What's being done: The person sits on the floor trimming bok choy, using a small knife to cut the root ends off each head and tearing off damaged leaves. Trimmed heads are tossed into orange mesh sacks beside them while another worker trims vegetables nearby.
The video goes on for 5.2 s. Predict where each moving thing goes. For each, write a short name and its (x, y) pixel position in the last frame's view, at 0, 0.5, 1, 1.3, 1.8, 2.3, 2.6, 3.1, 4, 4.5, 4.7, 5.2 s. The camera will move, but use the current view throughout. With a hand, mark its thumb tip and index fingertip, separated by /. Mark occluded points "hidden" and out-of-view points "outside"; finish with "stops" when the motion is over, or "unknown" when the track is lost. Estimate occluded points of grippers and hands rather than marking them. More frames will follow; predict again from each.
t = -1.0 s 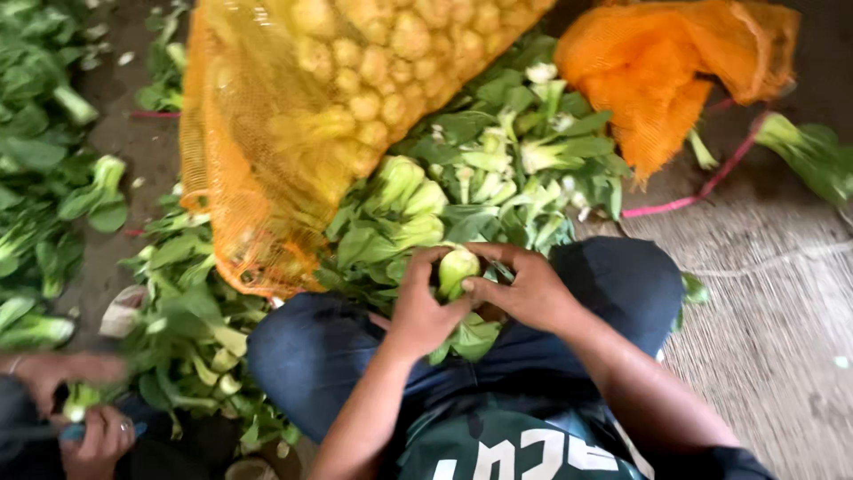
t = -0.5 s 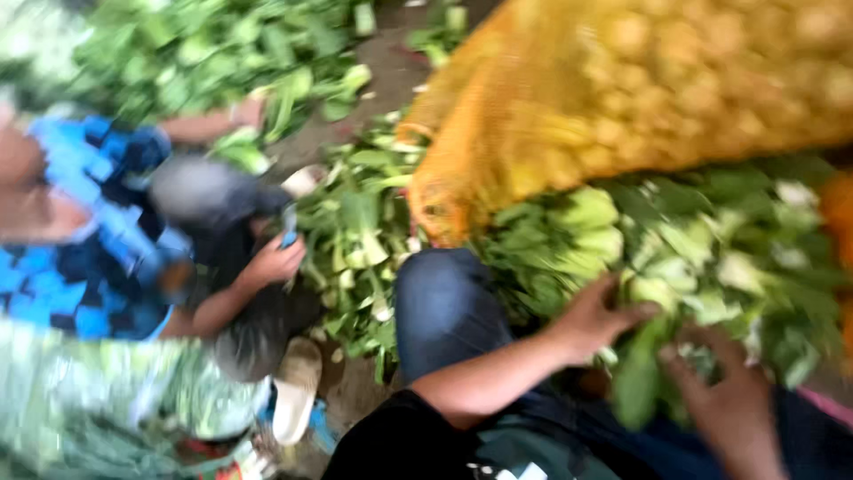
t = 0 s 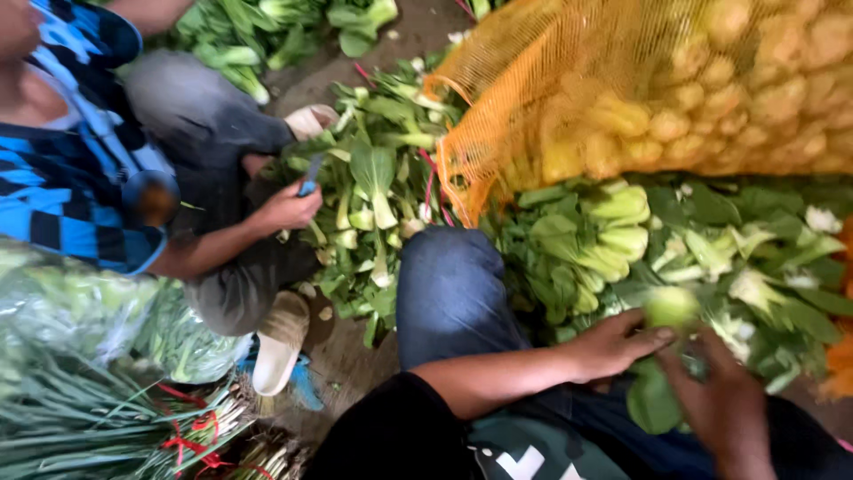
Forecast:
small green-handled knife: hidden (751, 352) (745, 358) (720, 339) (675, 294) (689, 355) (666, 371) (693, 377) (663, 373) (655, 375) (673, 363) (735, 353)
bok choy head: (610, 248) (610, 248) (610, 248) (613, 289) (606, 231) (682, 289) (691, 342) (697, 370) (622, 356) (630, 366) (624, 359) (647, 319)
left hand: (651, 336)/(653, 326) (426, 44)/(439, 33) (597, 271)/(607, 258) (599, 265)/(615, 238) (585, 279)/(592, 255) (644, 302)/(670, 257) (657, 346)/(692, 311) (671, 368)/(698, 349) (627, 363)/(636, 316) (623, 380)/(643, 334) (617, 370)/(635, 325) (655, 308)/(645, 273)
right hand: (666, 357)/(699, 329) (720, 336)/(726, 325) (726, 343)/(730, 332) (713, 341)/(723, 328) (663, 317)/(671, 306) (697, 391)/(715, 350) (680, 394)/(707, 357) (705, 387)/(722, 362) (676, 393)/(684, 359) (672, 393)/(674, 361) (679, 382)/(677, 351) (638, 341)/(672, 302)

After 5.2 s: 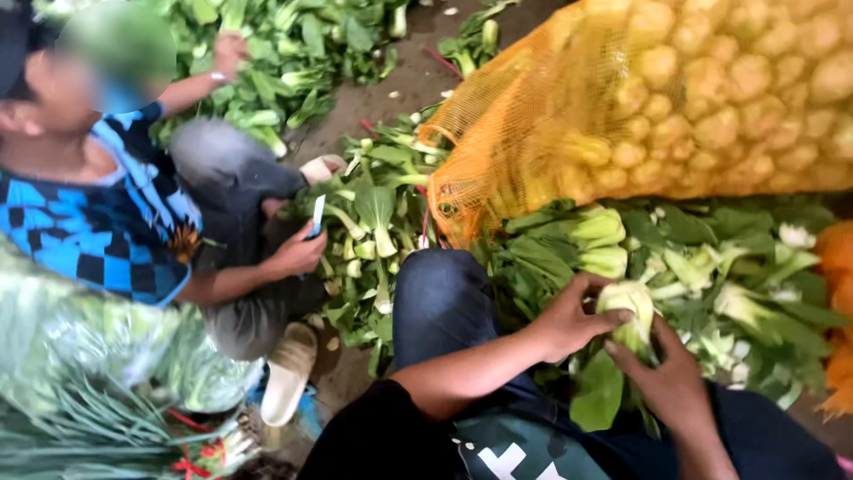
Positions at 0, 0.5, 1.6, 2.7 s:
small green-handled knife: (710, 359) (768, 351) (647, 300) (680, 316)
bok choy head: (620, 327) (696, 354) hidden hidden
bok choy head: (598, 263) (598, 263) (598, 263) (580, 248)
left hand: (625, 315)/(616, 285) (650, 307)/(671, 301) (370, 37)/(379, 26) (605, 268)/(604, 210)
right hand: (614, 349)/(644, 312) (707, 372)/(699, 337) (629, 300)/(639, 289) (670, 316)/(687, 298)

